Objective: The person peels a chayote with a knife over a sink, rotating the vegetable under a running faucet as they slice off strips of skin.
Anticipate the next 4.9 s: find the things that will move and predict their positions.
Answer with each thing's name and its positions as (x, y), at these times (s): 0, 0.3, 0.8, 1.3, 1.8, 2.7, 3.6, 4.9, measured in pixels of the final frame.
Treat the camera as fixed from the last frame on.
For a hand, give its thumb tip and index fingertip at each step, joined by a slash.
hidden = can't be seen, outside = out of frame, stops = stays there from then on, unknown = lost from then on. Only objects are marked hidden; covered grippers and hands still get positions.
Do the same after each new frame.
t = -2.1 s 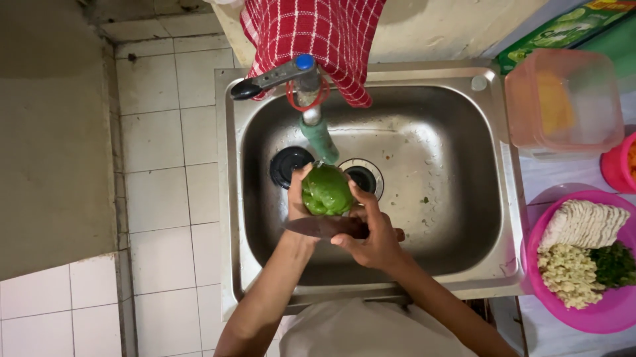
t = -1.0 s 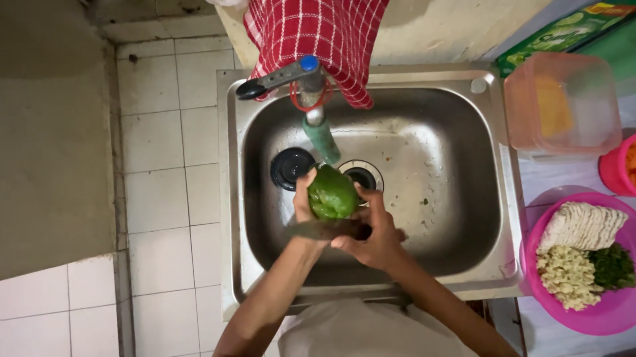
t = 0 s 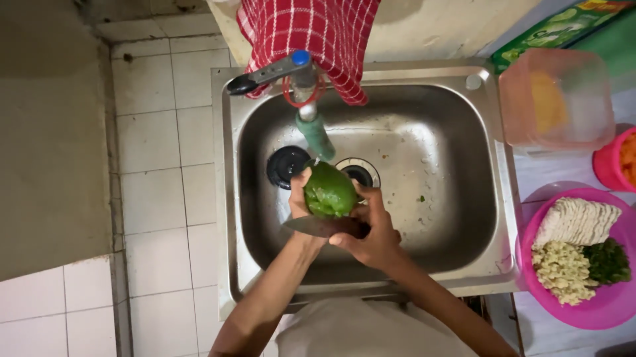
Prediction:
green chayote: (330, 190) (324, 188) (325, 188) (323, 188) (316, 183) (330, 182) (328, 191) (333, 195)
wooden-handled kitchen knife: (342, 229) (339, 222) (342, 226) (337, 215) (359, 194) (352, 218) (349, 230) (349, 236)
left hand: (304, 172)/(333, 173) (301, 170)/(321, 172) (305, 177)/(328, 171) (295, 171)/(316, 170) (290, 164)/(311, 164) (308, 169)/(331, 171) (309, 170)/(330, 170) (313, 176)/(333, 179)
right hand: (334, 238)/(354, 188) (333, 233)/(349, 185) (339, 235)/(351, 175) (328, 220)/(341, 171) (343, 208)/(349, 180) (340, 231)/(360, 171) (334, 248)/(356, 178) (331, 255)/(362, 181)

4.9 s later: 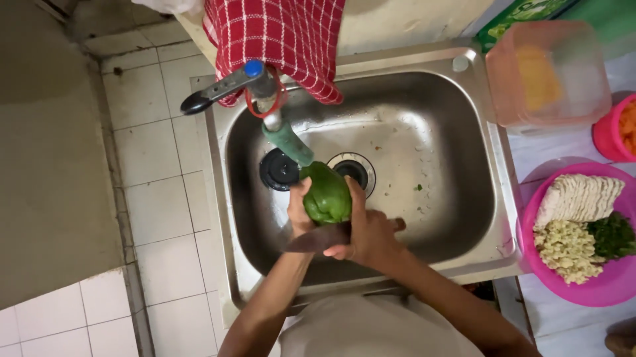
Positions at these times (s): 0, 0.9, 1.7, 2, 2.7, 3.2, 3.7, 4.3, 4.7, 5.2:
green chayote: (326, 193) (328, 194) (313, 191) (310, 188) (312, 190) (319, 194) (324, 193) (323, 194) (318, 196) (316, 192)
wooden-handled kitchen knife: (345, 234) (344, 231) (338, 211) (356, 195) (341, 226) (340, 232) (340, 225) (342, 232) (343, 226) (341, 217)
left hand: (305, 176)/(325, 178) (305, 180)/(330, 176) (289, 181)/(308, 175) (284, 178)/(299, 170) (287, 174)/(313, 168) (298, 177)/(320, 175) (304, 178)/(325, 176) (301, 175)/(321, 176) (297, 175)/(319, 174) (289, 183)/(310, 176)
right hand: (327, 255)/(355, 178) (332, 248)/(353, 175) (321, 222)/(325, 173) (338, 207)/(335, 169) (325, 242)/(344, 172) (327, 249)/(346, 176) (327, 237)/(348, 176) (333, 247)/(349, 177) (331, 239)/(343, 176) (322, 228)/(341, 173)

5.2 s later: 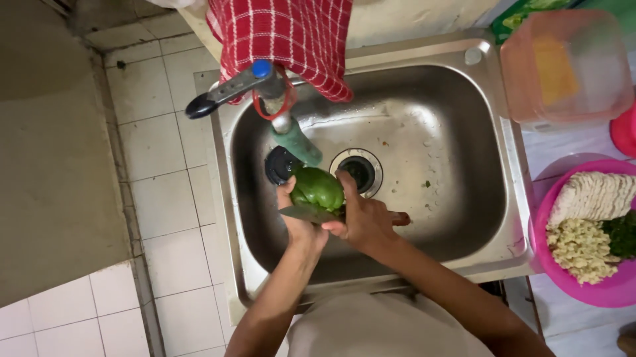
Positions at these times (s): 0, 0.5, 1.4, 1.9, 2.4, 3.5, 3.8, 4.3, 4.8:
green chayote: (317, 190) (297, 187) (292, 169) (294, 164) (284, 169) (304, 179) (307, 183) (310, 182) (304, 181)
wooden-handled kitchen knife: (343, 216) (349, 204) (329, 175) (332, 167) (330, 187) (330, 208) (331, 212) (327, 205) (343, 200)
left hand: (290, 182)/(310, 175) (266, 177)/(285, 168) (261, 160)/(292, 152) (262, 159)/(296, 151) (253, 161)/(286, 152) (281, 162)/(299, 160) (285, 164)/(305, 163) (285, 170)/(304, 164) (277, 165)/(299, 162)
right hand: (323, 228)/(342, 170) (320, 215)/(336, 169) (328, 186)/(323, 164) (339, 175)/(329, 157) (330, 192)/(330, 158) (320, 216)/(331, 161) (318, 217)/(332, 163) (312, 213)/(330, 163) (330, 202)/(335, 163)

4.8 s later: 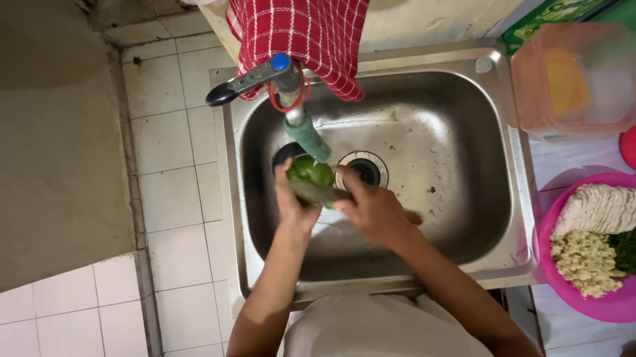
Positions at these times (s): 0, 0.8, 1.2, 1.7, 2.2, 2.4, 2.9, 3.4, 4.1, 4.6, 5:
green chayote: (311, 178) (321, 184) (317, 186) (324, 183) (324, 185) (316, 181) (303, 176) (297, 174) (303, 177) stops
wooden-handled kitchen knife: (349, 199) (343, 210) (344, 212) (340, 211) (341, 202) (346, 194) (337, 196) (334, 180) (342, 201) (340, 202) (349, 196)
left hand: (286, 162)/(307, 160) (300, 164)/(316, 162) (298, 164)/(321, 165) (300, 169)/(319, 165) (295, 171)/(314, 167) (291, 167)/(308, 166) (271, 166)/(301, 160) (264, 163)/(298, 159) (274, 161)/(301, 158) (273, 164)/(306, 160) (274, 166)/(307, 161)
right hand: (336, 200)/(343, 162) (331, 214)/(342, 164) (331, 219)/(342, 165) (334, 216)/(344, 162) (326, 206)/(341, 163) (328, 203)/(335, 164) (336, 200)/(336, 163) (343, 195)/(334, 169) (335, 208)/(332, 163) (333, 209)/(332, 165) (342, 204)/(334, 173)

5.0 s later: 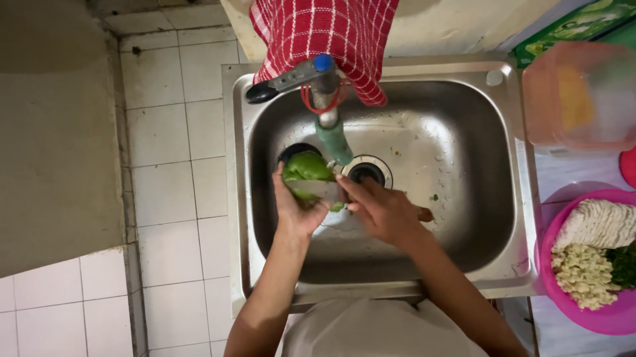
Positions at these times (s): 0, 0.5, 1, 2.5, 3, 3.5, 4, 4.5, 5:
green chayote: (308, 176) (318, 177) (326, 174) (324, 176) (326, 179) stops
wooden-handled kitchen knife: (357, 197) (360, 184) (376, 179) (343, 206) (342, 210) (345, 212) (344, 207) (347, 210) (345, 202)
left hand: (279, 164)/(313, 160) (288, 159)/(320, 161) (299, 161)/(326, 155) (297, 158)/(324, 160) (297, 160)/(318, 162) (298, 162)/(323, 162) (299, 161)/(323, 160) (301, 157)/(319, 159) (299, 155)/(317, 159)
right hand: (350, 205)/(343, 174) (340, 193)/(345, 197) (357, 185)/(359, 185) (337, 211)/(355, 162) (334, 215)/(351, 165) (341, 213)/(349, 167) (341, 207)/(351, 163) (344, 213)/(352, 162) (344, 205)/(352, 161)

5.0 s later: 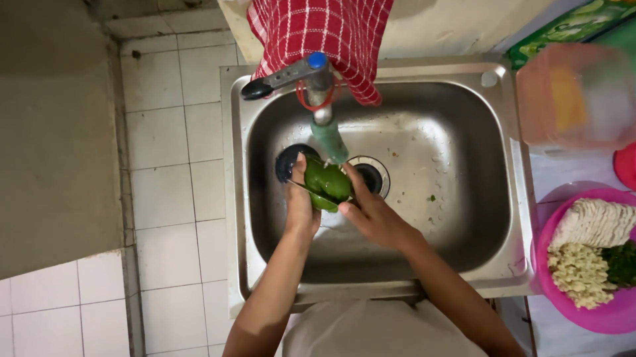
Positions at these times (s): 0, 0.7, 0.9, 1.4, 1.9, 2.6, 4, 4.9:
green chayote: (326, 183) (330, 188) (332, 188) (329, 188) (340, 180) (334, 183) (331, 176) (319, 167)
wooden-handled kitchen knife: (342, 205) (345, 211) (345, 211) (341, 213) (349, 201) (350, 203) (365, 191) (357, 200)
left hand: (297, 159)/(314, 163) (308, 161)/(325, 161) (310, 163)/(326, 164) (311, 160)/(326, 162) (323, 158)/(329, 167) (309, 171)/(323, 172) (312, 162)/(318, 159) (293, 150)/(322, 152)
right hand: (342, 208)/(348, 165) (334, 216)/(351, 163) (336, 215)/(354, 166) (330, 216)/(352, 172) (351, 206)/(356, 168) (332, 203)/(360, 172) (372, 177)/(363, 182) (361, 210)/(359, 195)

